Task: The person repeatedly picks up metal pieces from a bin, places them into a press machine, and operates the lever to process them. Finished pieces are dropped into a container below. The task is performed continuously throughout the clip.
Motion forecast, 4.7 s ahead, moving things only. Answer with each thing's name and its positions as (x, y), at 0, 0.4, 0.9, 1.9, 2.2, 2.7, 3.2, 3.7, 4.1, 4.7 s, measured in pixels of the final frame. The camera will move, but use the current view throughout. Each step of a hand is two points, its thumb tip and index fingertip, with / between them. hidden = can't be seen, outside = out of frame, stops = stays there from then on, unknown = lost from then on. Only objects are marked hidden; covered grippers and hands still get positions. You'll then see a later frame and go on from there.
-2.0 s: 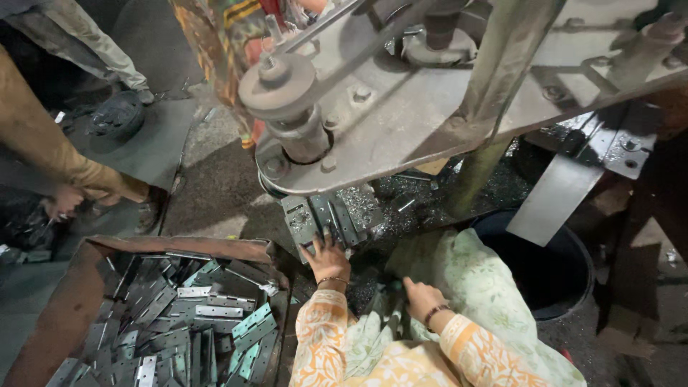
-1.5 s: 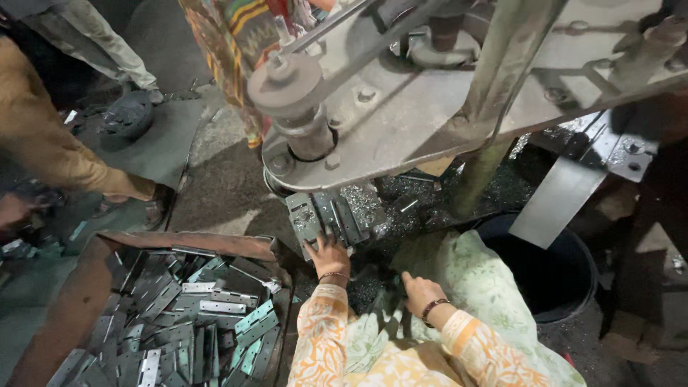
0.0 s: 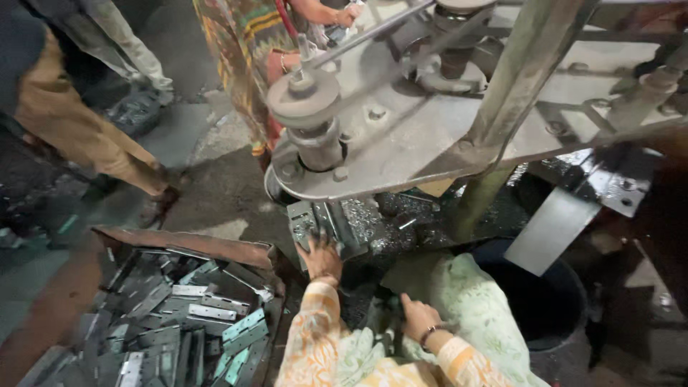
steel hinge: (244, 325) (244, 325) (244, 325) (244, 325) (245, 330) (252, 335) (299, 261) (339, 234) stops
dark press lever handle: (393, 301) (398, 311) (395, 307) (404, 307) (401, 309) (405, 315) (398, 303) (398, 308) stops
left hand: (339, 247)/(333, 236) (338, 239)/(334, 228) (329, 232)/(325, 221) (270, 320)/(260, 313) (237, 341)/(220, 342) (232, 330)/(219, 335) (291, 278)/(293, 264) (354, 274)/(352, 265) (351, 266)/(349, 259) (349, 264)/(346, 259)

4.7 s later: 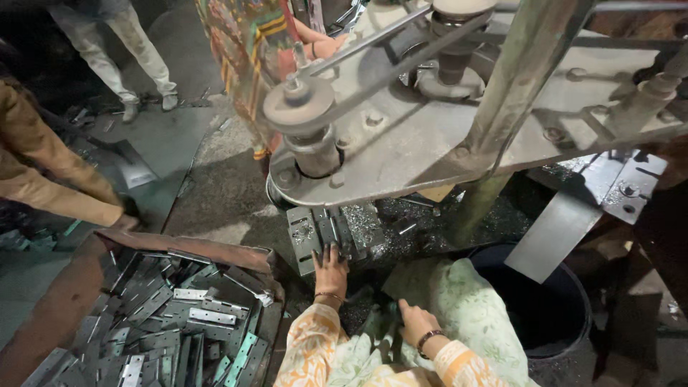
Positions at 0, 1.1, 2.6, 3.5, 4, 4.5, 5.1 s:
steel hinge: (332, 231) (330, 226) (331, 219) (326, 220) (332, 227) (334, 233) (352, 238)
left hand: (346, 261)/(342, 256) (339, 250)/(331, 246) (334, 237)/(331, 226) (326, 227)/(325, 220) (339, 254)/(332, 242) (335, 277)/(334, 259) (323, 250)/(322, 252)
right hand: (403, 327)/(404, 304) (404, 330)/(404, 307) (399, 330)/(402, 304) (402, 331)/(401, 301) (406, 322)/(404, 301) (402, 328)/(404, 305) (376, 252)/(378, 243)

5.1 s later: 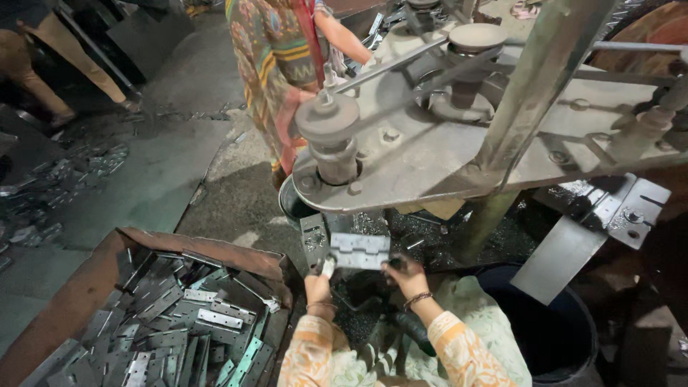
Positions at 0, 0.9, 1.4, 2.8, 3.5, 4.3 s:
steel hinge: (359, 252) (344, 244) (343, 242) (342, 235) (338, 229) (340, 227)
dark press lever handle: (410, 325) (395, 321) (396, 322) (400, 324) (397, 319) (403, 326)
left hand: (331, 260)/(330, 263) (347, 278)/(344, 269) (346, 277)/(343, 268) (349, 261)/(343, 258) (343, 251)/(339, 240) (350, 249)/(346, 243)
right hand: (383, 264)/(385, 256) (402, 340)/(406, 322) (405, 340)/(406, 319) (404, 342)/(406, 313) (403, 340)/(403, 319) (405, 338)/(408, 314)

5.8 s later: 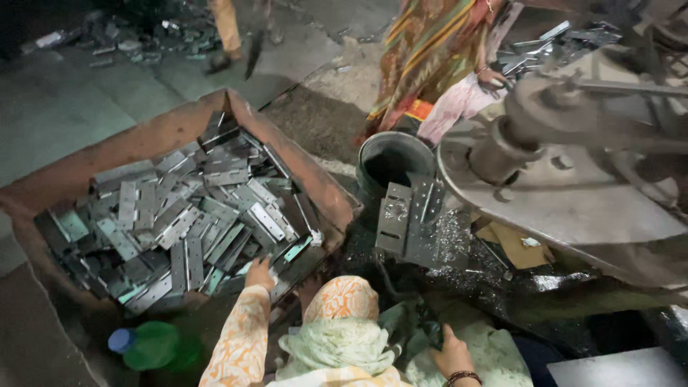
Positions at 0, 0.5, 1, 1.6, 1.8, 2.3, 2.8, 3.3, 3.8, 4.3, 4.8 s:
steel hinge: (288, 256) (287, 255) (433, 244) (432, 217) (434, 217) (433, 221) (432, 216) (437, 219) (427, 217) (432, 212) (425, 208)
left hand: (280, 276)/(269, 251) (283, 248)/(267, 230) (424, 285)/(424, 264) (417, 250)/(419, 244) (420, 253)/(420, 246) (417, 243)/(411, 237) (420, 243)/(411, 236) (423, 247)/(416, 238) (410, 231)/(409, 222) (411, 224)/(413, 215) (414, 215)/(412, 207)
right hand: (430, 348)/(444, 320) (426, 345)/(438, 321) (434, 344)/(443, 324) (434, 347)/(440, 326) (425, 340)/(432, 321) (434, 346)/(441, 323) (426, 337)/(437, 323) (420, 338)/(430, 324) (430, 347)/(434, 325) (421, 342)/(435, 323) (424, 349)/(435, 331)

